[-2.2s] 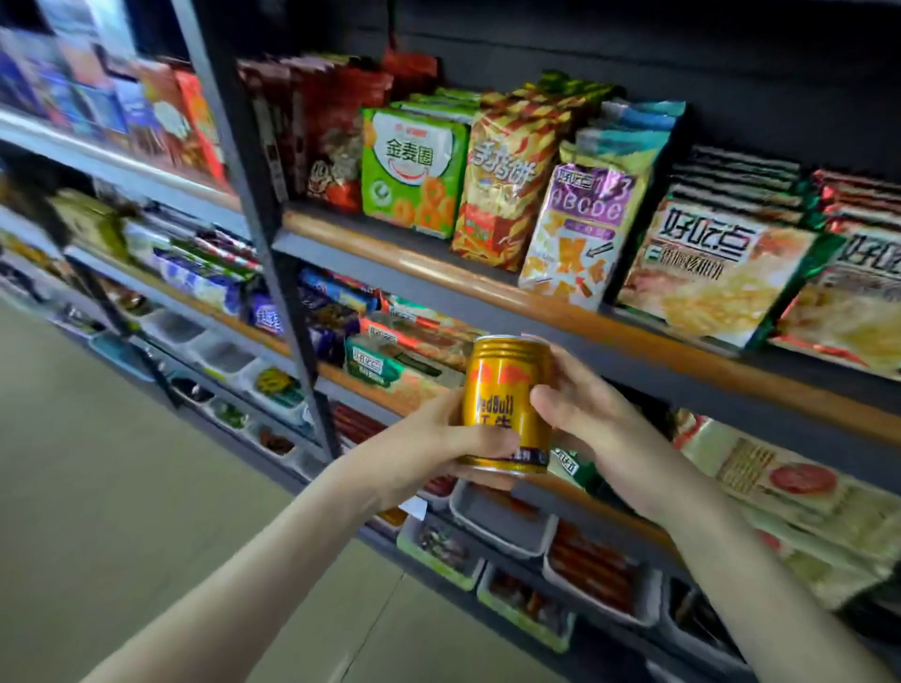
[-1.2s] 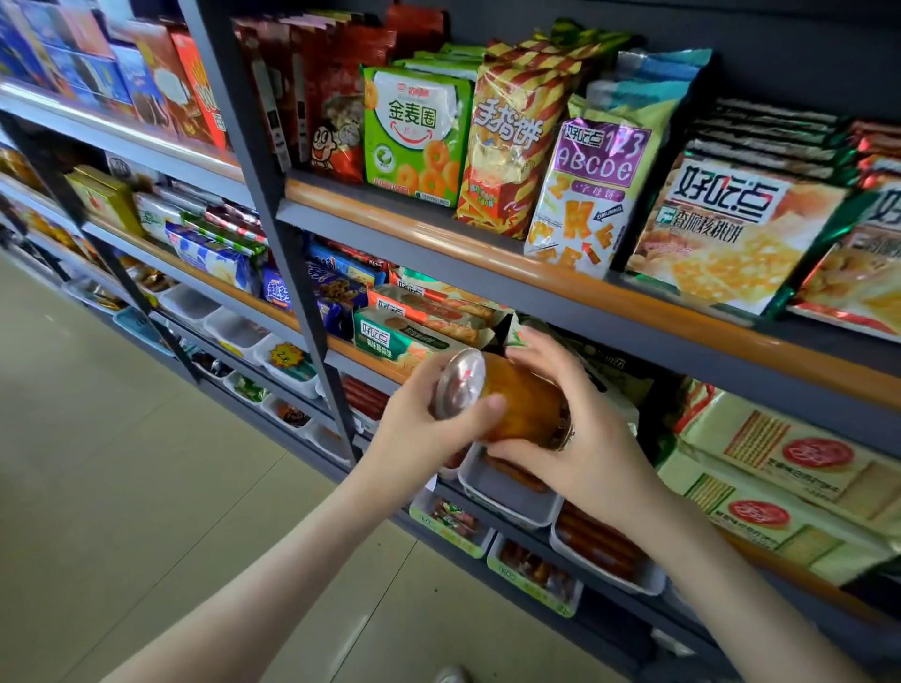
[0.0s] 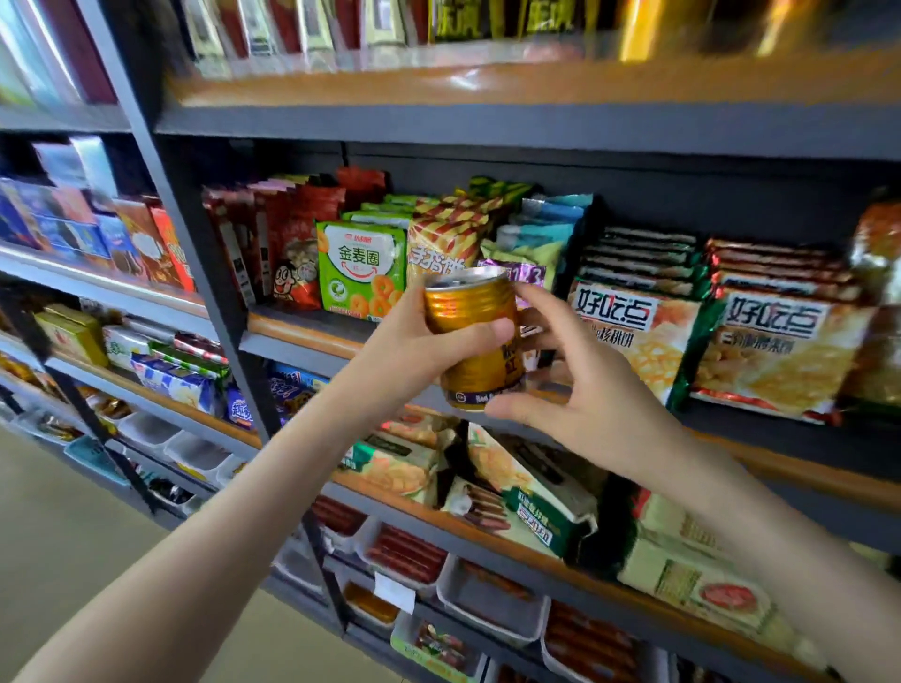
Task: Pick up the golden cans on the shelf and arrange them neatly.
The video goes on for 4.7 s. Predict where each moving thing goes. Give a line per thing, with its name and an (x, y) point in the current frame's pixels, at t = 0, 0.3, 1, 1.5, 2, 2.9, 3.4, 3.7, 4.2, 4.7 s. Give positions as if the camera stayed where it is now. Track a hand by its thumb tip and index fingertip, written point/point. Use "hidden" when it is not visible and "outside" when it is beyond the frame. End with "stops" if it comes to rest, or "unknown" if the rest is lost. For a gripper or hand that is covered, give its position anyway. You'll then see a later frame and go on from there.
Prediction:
golden Red Bull can: (474, 338) (592, 178) outside outside outside outside hidden hidden hidden hidden
left hand: (516, 328)/(480, 276) (628, 161)/(591, 95) outside outside outside outside unknown
right hand: (485, 404)/(499, 277) (595, 207)/(631, 55) outside (779, 32)/outside outside outside unknown

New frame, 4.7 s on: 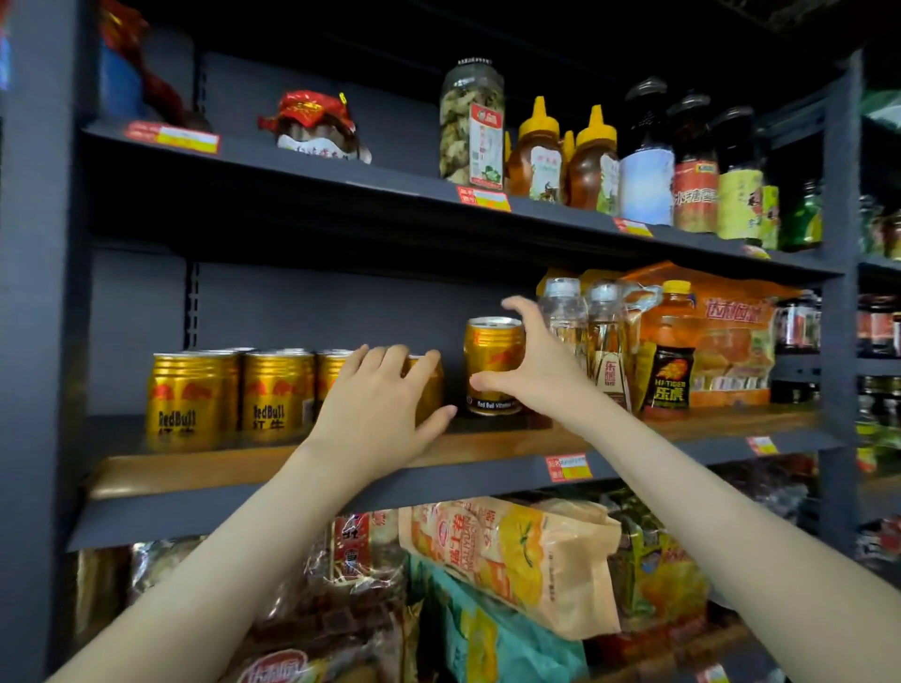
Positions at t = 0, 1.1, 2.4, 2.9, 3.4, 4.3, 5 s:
golden Red Bull can: (494, 366) hidden (503, 387) stops
golden Red Bull can: (189, 400) (189, 400) (173, 343) outside hidden hidden hidden
left hand: (450, 404)/(421, 364) (413, 387)/(393, 363) (74, 463)/(94, 360) outside unknown
right hand: (467, 377)/(496, 301) (485, 374)/(467, 327) (124, 366)/(188, 308) outside unknown

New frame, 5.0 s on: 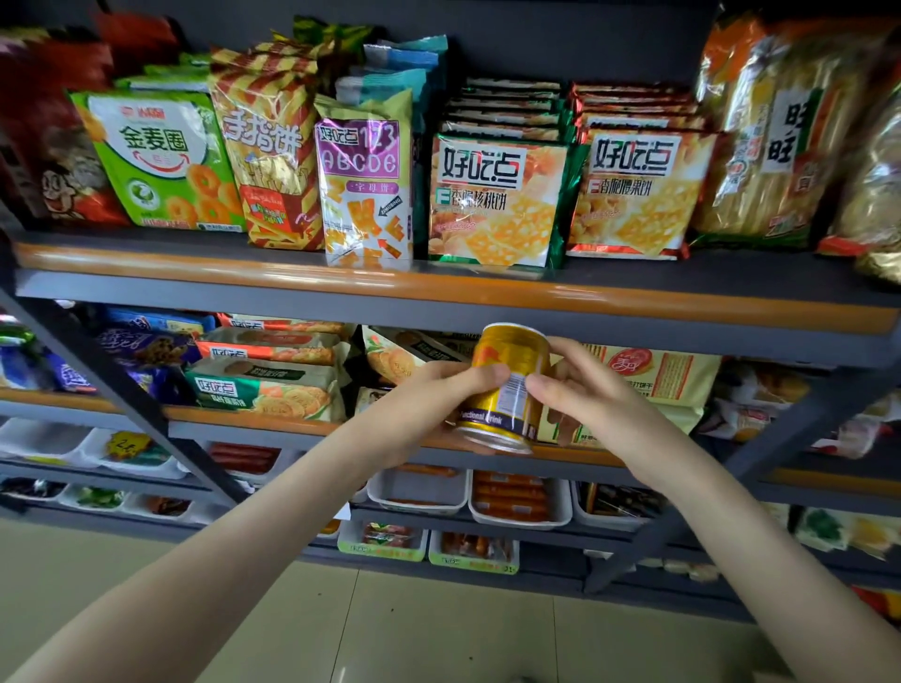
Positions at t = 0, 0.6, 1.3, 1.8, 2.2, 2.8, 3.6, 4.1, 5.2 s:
golden Red Bull can: (504, 387) (503, 224) outside outside outside outside stops
golden Red Bull can: outside outside outside outside outside outside outside hidden (534, 472)
left hand: (524, 372)/(514, 387) (533, 244)/(480, 212) outside outside outside outside outside unknown
right hand: (530, 378)/(515, 345) (513, 213)/(508, 117) outside outside outside unknown

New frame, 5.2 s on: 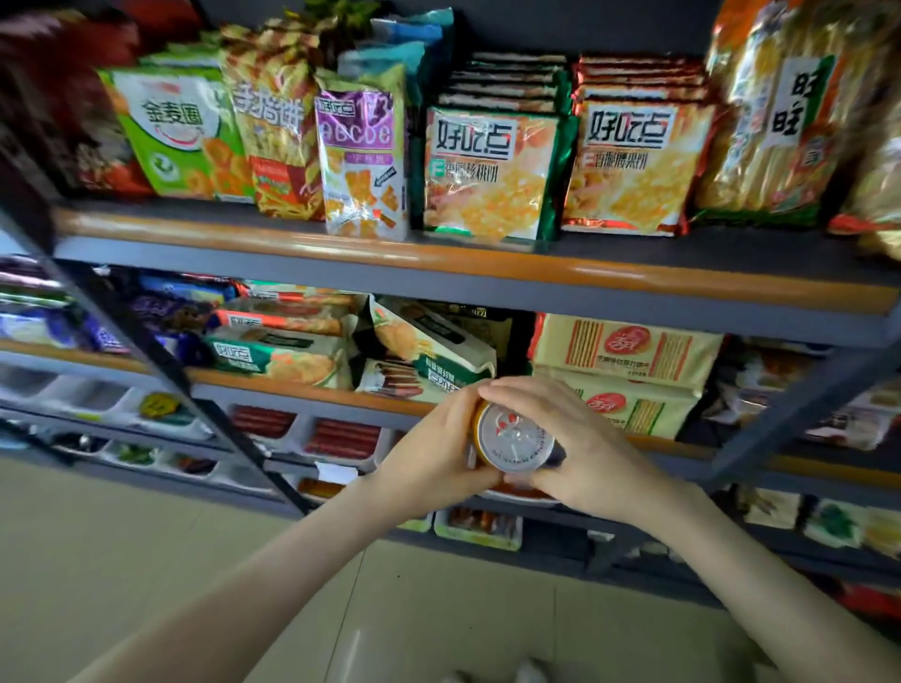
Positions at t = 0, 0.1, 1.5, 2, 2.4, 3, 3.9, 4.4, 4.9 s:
golden Red Bull can: (512, 435) (501, 429) (504, 374) (650, 79) hidden outside outside outside outside
left hand: (516, 465)/(499, 381) (519, 475)/(495, 396) (528, 429)/(489, 338) (656, 161)/(568, 81) outside outside outside outside outside
right hand: (495, 471)/(471, 379) (490, 469)/(478, 364) (560, 339)/(507, 390) (558, 150)/outside unknown

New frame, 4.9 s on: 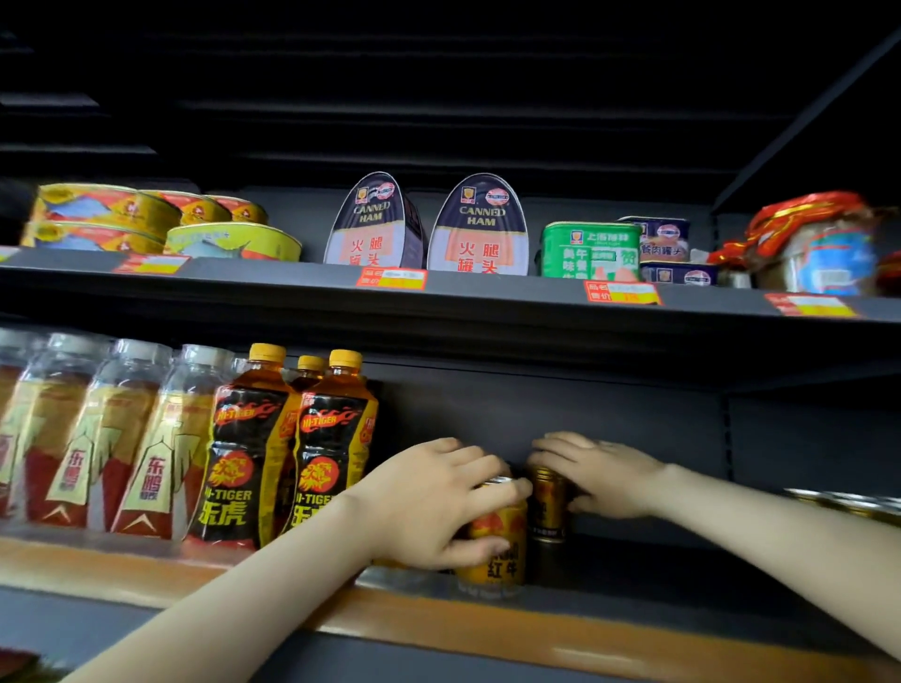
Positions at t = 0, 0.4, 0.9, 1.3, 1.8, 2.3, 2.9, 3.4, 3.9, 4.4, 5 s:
golden Red Bull can: (493, 537) (490, 528) (486, 518) stops
left hand: (507, 535)/(521, 481) (586, 497)/(571, 482) outside outside outside outside unknown
right hand: (562, 497)/(522, 446) (632, 483)/(611, 424) outside outside outside outside unknown

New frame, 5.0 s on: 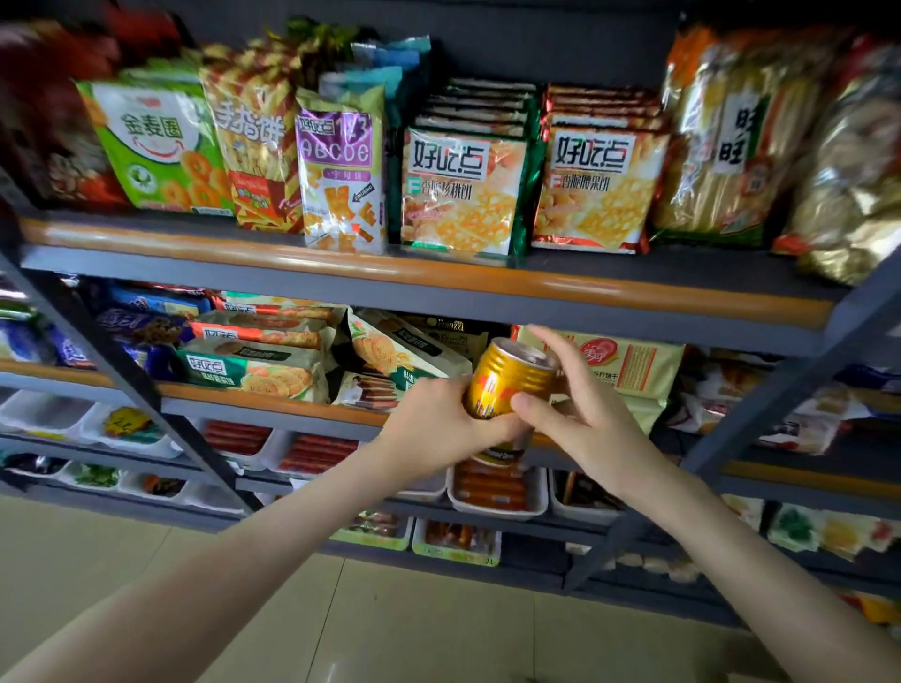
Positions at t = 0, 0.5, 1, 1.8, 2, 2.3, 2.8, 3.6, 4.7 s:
golden Red Bull can: (505, 399) outside outside outside outside outside outside outside outside
left hand: (533, 423)/(475, 424) (618, 65)/outside outside outside outside outside outside outside outside
right hand: (515, 389)/(517, 325) outside outside outside outside outside outside outside unknown

